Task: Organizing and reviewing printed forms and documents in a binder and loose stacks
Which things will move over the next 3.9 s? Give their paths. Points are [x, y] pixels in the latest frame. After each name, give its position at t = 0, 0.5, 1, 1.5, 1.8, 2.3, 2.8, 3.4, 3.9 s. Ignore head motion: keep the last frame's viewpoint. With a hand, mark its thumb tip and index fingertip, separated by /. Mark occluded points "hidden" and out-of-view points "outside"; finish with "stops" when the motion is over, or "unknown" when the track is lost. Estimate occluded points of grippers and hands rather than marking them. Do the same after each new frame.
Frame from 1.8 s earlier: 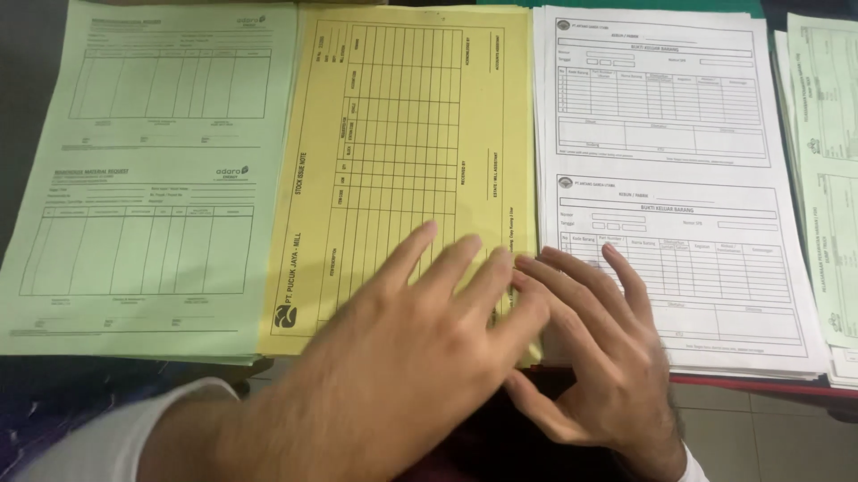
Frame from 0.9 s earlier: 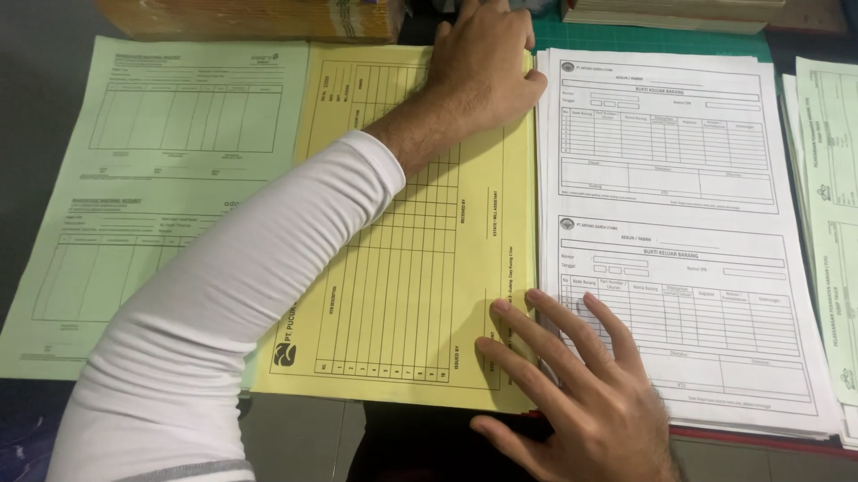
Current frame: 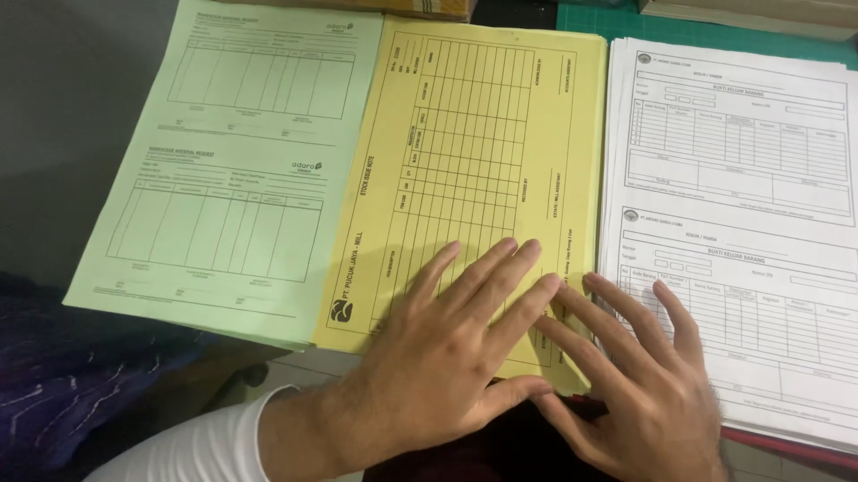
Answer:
green two-part printed form: outside outside outside outside outside outside outside outside [576, 240]
left hand: [552, 390]/[554, 272] [556, 383]/[540, 276] [567, 390]/[550, 290] [618, 398]/[587, 260] [605, 381]/[574, 273] [587, 369]/[552, 265] [595, 372]/[556, 277] [758, 405]/[804, 391] [386, 347]/[432, 358]
right hand: [529, 382]/[540, 317] [552, 400]/[563, 351] outside/[774, 439] outside outside outside outside outside/[826, 416] [733, 390]/[691, 392]

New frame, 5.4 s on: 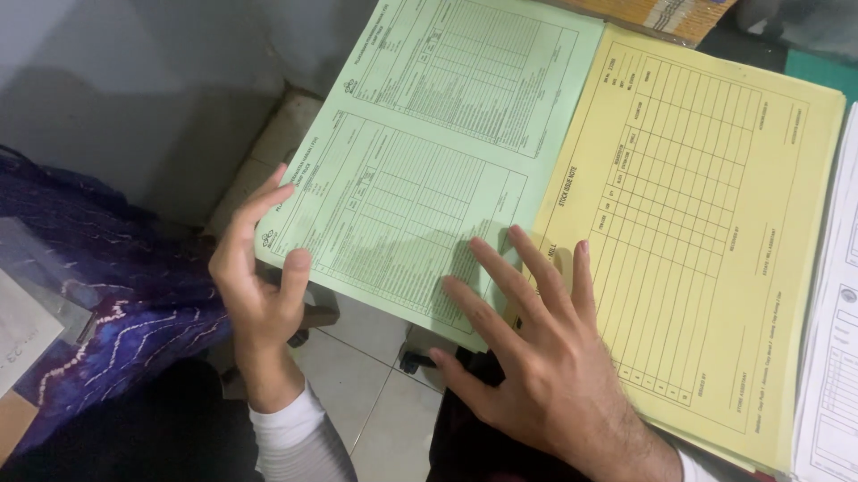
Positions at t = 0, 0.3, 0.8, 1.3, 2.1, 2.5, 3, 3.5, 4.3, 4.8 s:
left hand: [304, 250]/[288, 191] [301, 255]/[272, 187] [421, 353]/[413, 276] [419, 369]/[415, 282] [497, 333]/[437, 259] [466, 315]/[446, 224] [571, 288]/[577, 185] outside outside outside
right hand: [431, 355]/[446, 284] [433, 350]/[445, 276] [438, 349]/[445, 277] [436, 352]/[448, 279] [482, 371]/[500, 319] outside outside outside outside outside

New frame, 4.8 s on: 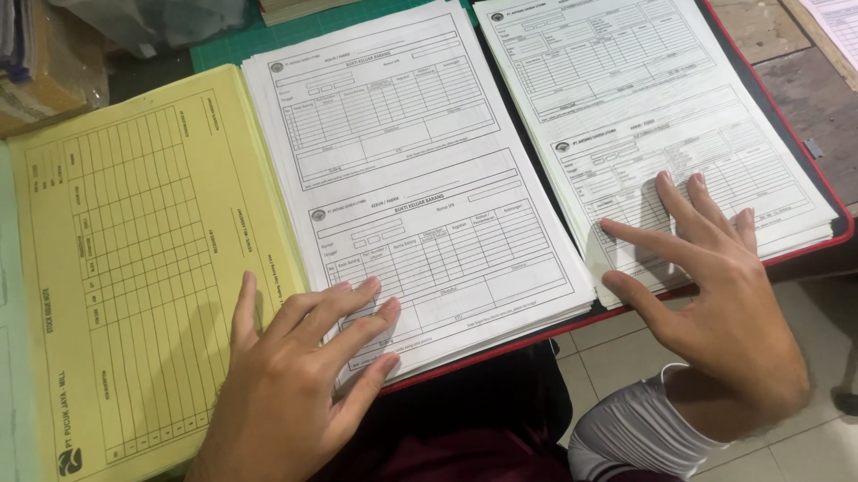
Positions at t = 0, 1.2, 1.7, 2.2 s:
white two-part form with round logos: [650, 127] [478, 166] [460, 153] [464, 173]
green four-panel form: hidden hidden [326, 313] [297, 307]
left hand: [394, 362]/[397, 312] [354, 369]/[342, 295] unknown
right hand: [606, 282]/[598, 232] [438, 307]/[406, 306] [415, 304]/[381, 309] [400, 315]/[383, 331]

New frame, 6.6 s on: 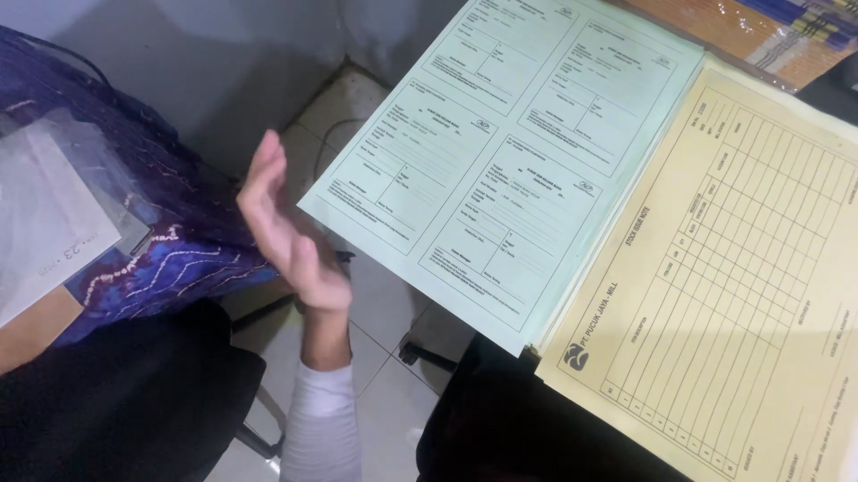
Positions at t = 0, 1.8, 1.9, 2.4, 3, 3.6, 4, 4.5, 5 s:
left hand: [305, 240]/[296, 163] outside/[846, 439] outside [750, 470]/[837, 404] [819, 423]/outside outside outside outside outside

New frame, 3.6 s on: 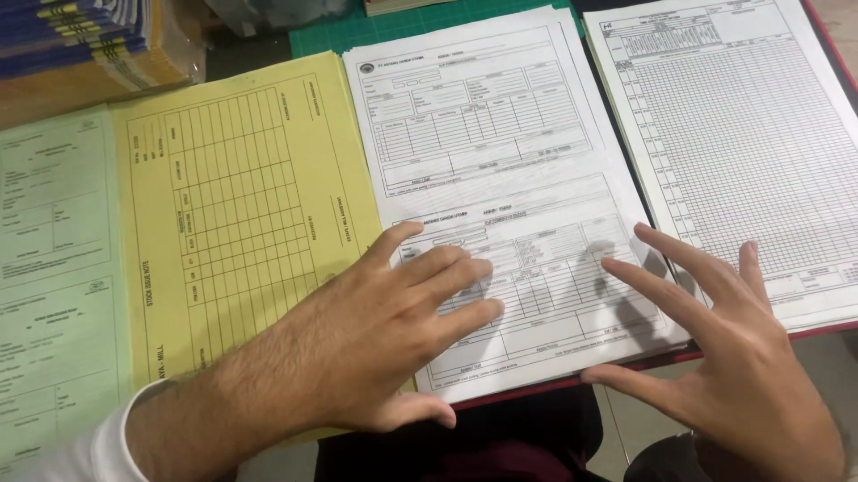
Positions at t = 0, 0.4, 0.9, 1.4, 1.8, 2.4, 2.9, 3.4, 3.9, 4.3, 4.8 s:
left hand: [451, 432]/[488, 310] [475, 362]/[505, 252] [553, 66]/outside [573, 54]/[549, 18] [559, 132]/[568, 67] [449, 254]/[445, 177] [470, 254]/[461, 169] [471, 257]/[461, 175] [470, 286]/[459, 178] [457, 290]/[450, 182] [424, 300]/[424, 179]
right hand: [594, 389]/[608, 268] [592, 384]/[602, 266] [577, 387]/[585, 271] [561, 390]/[565, 281] [556, 388]/[563, 314] [569, 386]/[580, 303] [535, 276]/[494, 164] [506, 272]/[431, 129] [529, 233]/[469, 75] [525, 376]/[465, 204] [707, 439]/[693, 349]

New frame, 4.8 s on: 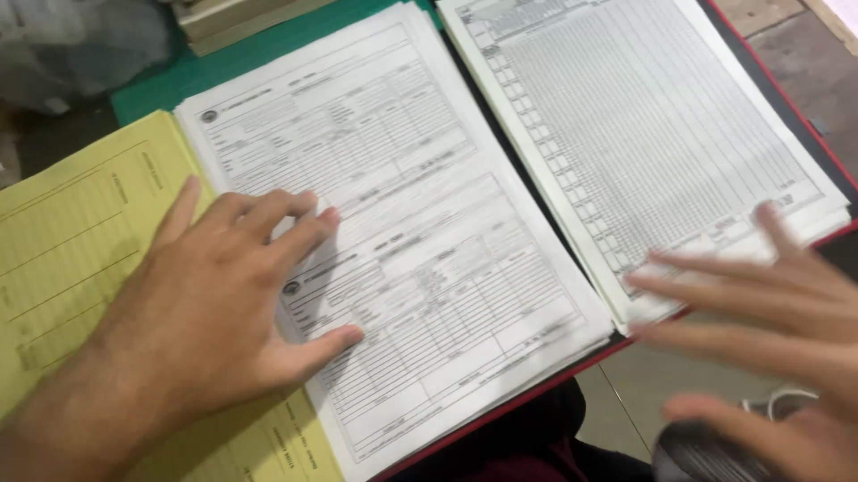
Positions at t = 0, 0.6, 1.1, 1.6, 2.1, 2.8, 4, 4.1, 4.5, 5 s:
white dense grid form: [643, 134] [643, 134] [650, 138] [589, 233] [498, 211] [507, 190] [518, 177] stops
left hand: [362, 339]/[331, 210] [604, 306]/[599, 184] [567, 205]/[616, 186] [509, 293]/[526, 286] [323, 216]/[351, 127] [310, 74]/[295, 53] [478, 220]/[474, 121] [492, 238]/[485, 134] [498, 242]/[488, 132] [482, 201]/[475, 105]
right hand: [665, 414]/[632, 327] [622, 296]/[642, 231] [685, 301]/[727, 188] [773, 354]/[796, 330] [699, 238]/[654, 220] [685, 255]/[653, 230] [633, 335]/[616, 253] [634, 334]/[614, 253] [532, 292]/[508, 158] [510, 334]/[479, 198]

